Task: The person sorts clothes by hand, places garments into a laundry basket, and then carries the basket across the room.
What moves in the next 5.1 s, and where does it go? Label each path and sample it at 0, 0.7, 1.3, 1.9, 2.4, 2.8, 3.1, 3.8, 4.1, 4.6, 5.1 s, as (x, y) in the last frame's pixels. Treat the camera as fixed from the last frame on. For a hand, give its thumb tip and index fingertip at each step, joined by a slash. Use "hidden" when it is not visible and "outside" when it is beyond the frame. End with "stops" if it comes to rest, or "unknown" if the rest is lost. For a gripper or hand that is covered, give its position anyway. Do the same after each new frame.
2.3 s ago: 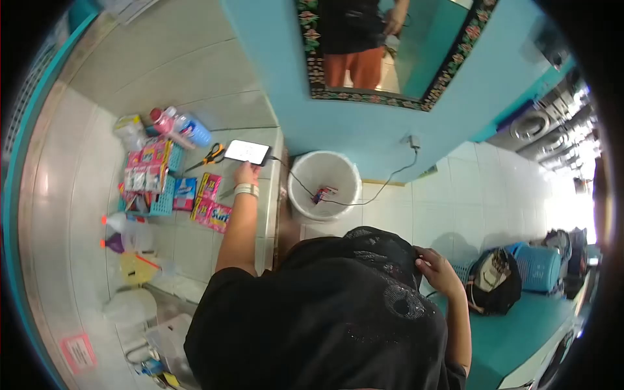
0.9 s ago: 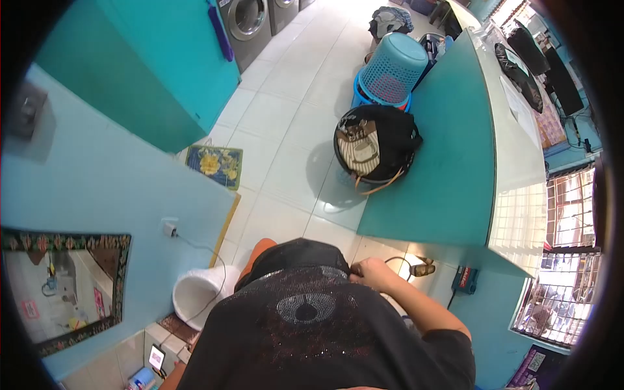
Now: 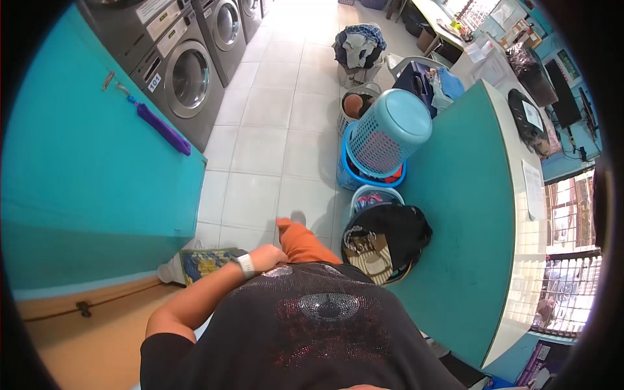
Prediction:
left hand: (280, 264)/(285, 264) (266, 77)/(262, 81) (290, 12)/(290, 15) outside outside outside outside outside outside outside outside
right hand: (378, 313)/(380, 310) (315, 77)/(318, 80) (315, 19)/(316, 22) outside/(336, 1) outside outside outside outside outside outside outside

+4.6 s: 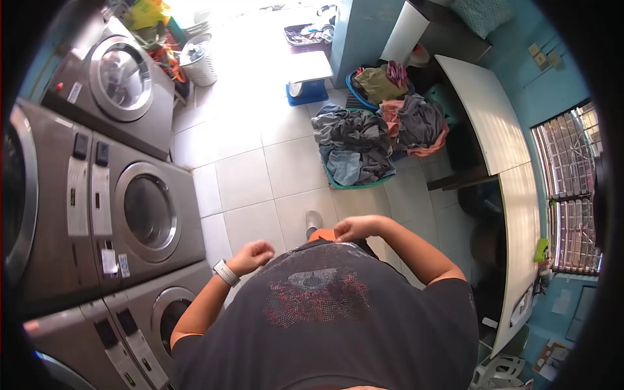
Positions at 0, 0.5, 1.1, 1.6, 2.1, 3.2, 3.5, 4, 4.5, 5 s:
blue laundry basket with green rim: (355, 152) (355, 152) (355, 152) (355, 152) (349, 159) (324, 167) (319, 164) (313, 154) (275, 93) (293, 43)
dark gray trousers: (359, 135) (359, 135) (359, 135) (359, 135) (359, 135) (333, 131) (326, 130) (311, 119) (262, 59) (279, 20)
light gray trousers: hidden hidden (327, 127) (327, 127) hidden (298, 144) (291, 147) (274, 144) (230, 95) (267, 50)
light blue denim garment: (343, 166) (343, 166) (343, 166) (343, 166) (343, 166) (341, 160) (332, 155) (321, 144) (285, 68) (312, 19)
left hand: (272, 255)/(274, 255) (265, 148)/(274, 154) (294, 71)/(297, 76) (305, 125)/(303, 129) (339, 113)/(327, 106) (291, 131)/(289, 138) (292, 126)/(287, 128) (275, 120)/(271, 124) (225, 76)/(226, 78) (251, 38)/(251, 39)
right hand: (338, 243)/(340, 243) (292, 159)/(299, 159) (293, 155)/(298, 157) (352, 192)/(355, 196) (377, 194)/(380, 199) (362, 163)/(366, 164) (355, 159)/(360, 161) (349, 146)/(352, 148) (317, 69)/(320, 71) (330, 21)/(334, 24)

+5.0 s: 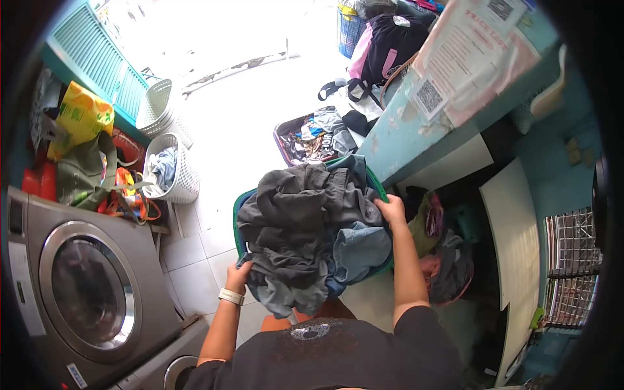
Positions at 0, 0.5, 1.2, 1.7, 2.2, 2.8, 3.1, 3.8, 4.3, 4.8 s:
blue laundry basket with green rim: (314, 236) (322, 192) stops
dark gray trousers: (291, 214) (305, 171) (310, 157) (311, 168) (354, 197) (424, 327) outside (341, 353) outside outside
light gray trousers: (288, 295) (300, 247) (296, 232) (296, 232) (296, 232) (296, 232) (311, 198) (365, 284) (397, 348) (419, 346)
light blue denim garment: (360, 251) (365, 195) stops
left hand: (252, 262)/(251, 262) (269, 212)/(269, 213) (273, 144)/(274, 138) (293, 208)/(297, 197) (355, 199)/(373, 195) (289, 241)/(305, 222) (310, 240)/(313, 232) (315, 328)/(347, 327) (296, 215)/(309, 209) (318, 164)/(316, 125)
right hand: (374, 200)/(379, 202) (377, 166)/(383, 166) (330, 215)/(336, 214) (300, 246)/(318, 239) (368, 186)/(378, 180) unknown

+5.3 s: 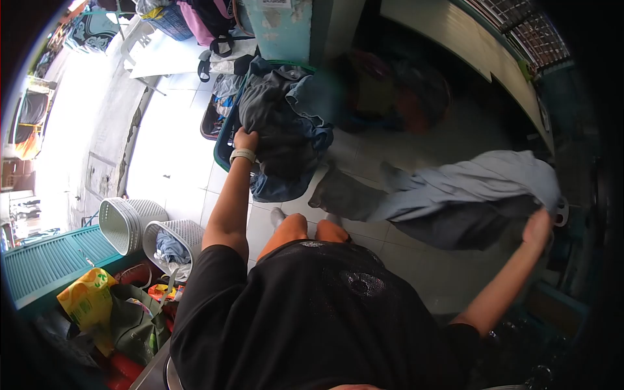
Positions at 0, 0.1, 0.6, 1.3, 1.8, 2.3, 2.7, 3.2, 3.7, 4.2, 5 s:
dark gray trousers: (453, 224) (423, 212) (360, 197) (339, 199) (339, 199) (339, 199) (339, 199) (339, 199) hidden hidden hidden
light gray trousers: (478, 182) (449, 177) (369, 176) (346, 179) (327, 183) (327, 183) (327, 183) (327, 183) (327, 183) (327, 183) hidden
gray sweatpants: (268, 112) (270, 116) (251, 93) (279, 138) (393, 79) (447, 137) (448, 167) (487, 222) (375, 170) hidden hidden
slate gray garment: hidden hidden hidden (209, 136) (209, 136) (209, 136) (286, 97) (440, 145) (416, 215) (382, 184) hidden
blue elastic-waist jeans: (283, 180) (283, 180) (283, 180) (283, 180) (283, 180) (283, 180) (283, 180) (283, 180) (283, 180) (303, 162) (313, 130)
left hand: (252, 130)/(247, 127) (244, 126)/(243, 122) (191, 99)/(189, 82) (316, 179)/(309, 152) (295, 169)/(268, 138) (286, 130)/(240, 112) (272, 63)/(270, 65) (428, 39)/(450, 23) (419, 222)/(425, 210) (303, 138)/(308, 118) (330, 175)/(344, 160)
right hand: (551, 199)/(546, 191) (502, 185)/(501, 180) (389, 189)/(394, 181) (299, 142)/(295, 127) (551, 91)/(535, 47) unknown

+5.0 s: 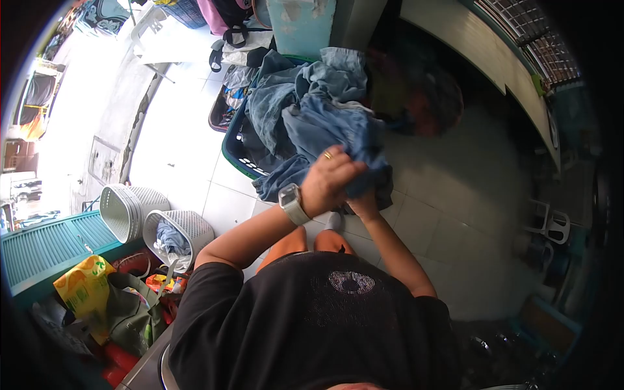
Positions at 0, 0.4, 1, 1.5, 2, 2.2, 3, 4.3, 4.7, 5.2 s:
blue elastic-waist jeans: (336, 136) (381, 180) (425, 183) (459, 187) (470, 258) (464, 253) hidden (390, 193) (382, 183) (373, 172)
light blue denim garment: (288, 93) (288, 93) (288, 93) (288, 93) (288, 93) (315, 99) (445, 198) (427, 165) (408, 157) (388, 150)
plain light blue trousers: hidden hidden hidden hidden hidden hidden (283, 125) (285, 117) (376, 144) (472, 205)
left hand: (347, 182)/(364, 168) (345, 193)/(329, 138) (385, 154)/(394, 145) (471, 195)/(475, 170) (394, 230)/(412, 214) (316, 113)/(301, 90) (445, 259)/(465, 244) (260, 133)/(264, 129) (412, 224)/(413, 224) (297, 143)/(293, 146)
right hand: (338, 190)/(351, 162) (410, 167)/(428, 143) (455, 221)/(455, 206) (467, 218)/(469, 208) (557, 322)/(561, 308) (556, 314)/(558, 302) (463, 208)/(479, 196) (461, 184)/(467, 178) (368, 181)/(391, 154) (541, 237)/(546, 235)

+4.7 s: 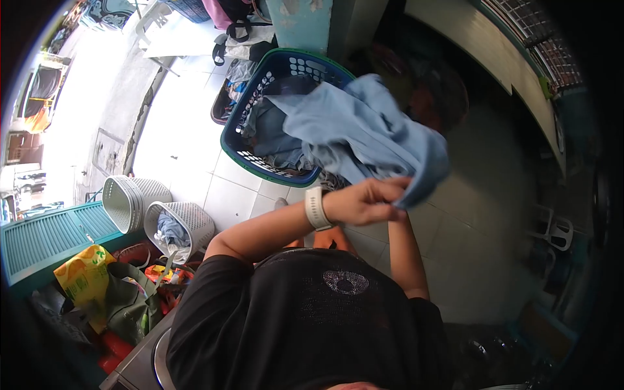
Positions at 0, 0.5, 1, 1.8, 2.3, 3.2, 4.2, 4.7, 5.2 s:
blue elastic-waist jeans: (380, 179) (372, 168) (365, 158) hidden hidden hidden hidden hidden hidden
light blue denim garment: (408, 153) (387, 146) (370, 140) hidden hidden hidden hidden hidden hidden
plain light blue trousers: (371, 136) (471, 204) (484, 199) (389, 162) (383, 153) (371, 136) (371, 136) hidden hidden
light gray shorts: hidden (315, 131) (317, 142) (322, 129) (337, 103) (404, 202) (359, 156) (359, 156) hidden
periwinkle blue shorts: (293, 88) (293, 88) (293, 88) (293, 88) (293, 88) (293, 88) (299, 93) (296, 82) (390, 131)
left hand: (402, 219)/(404, 220) (295, 136)/(291, 139) (311, 121)/(315, 122) (309, 147)/(313, 145) (378, 158)/(383, 154) (363, 177)/(360, 173) (295, 114)/(292, 113) (286, 101)/(288, 94) (339, 175)/(344, 157)
right hand: (365, 175)/(389, 149) (544, 241)/(549, 239) (502, 197)/(503, 189) (398, 177)/(399, 181) (334, 153)/(354, 126) (448, 194)/(447, 195) (373, 185)/(377, 175) (370, 141)/(362, 139) (462, 157)/(459, 147)

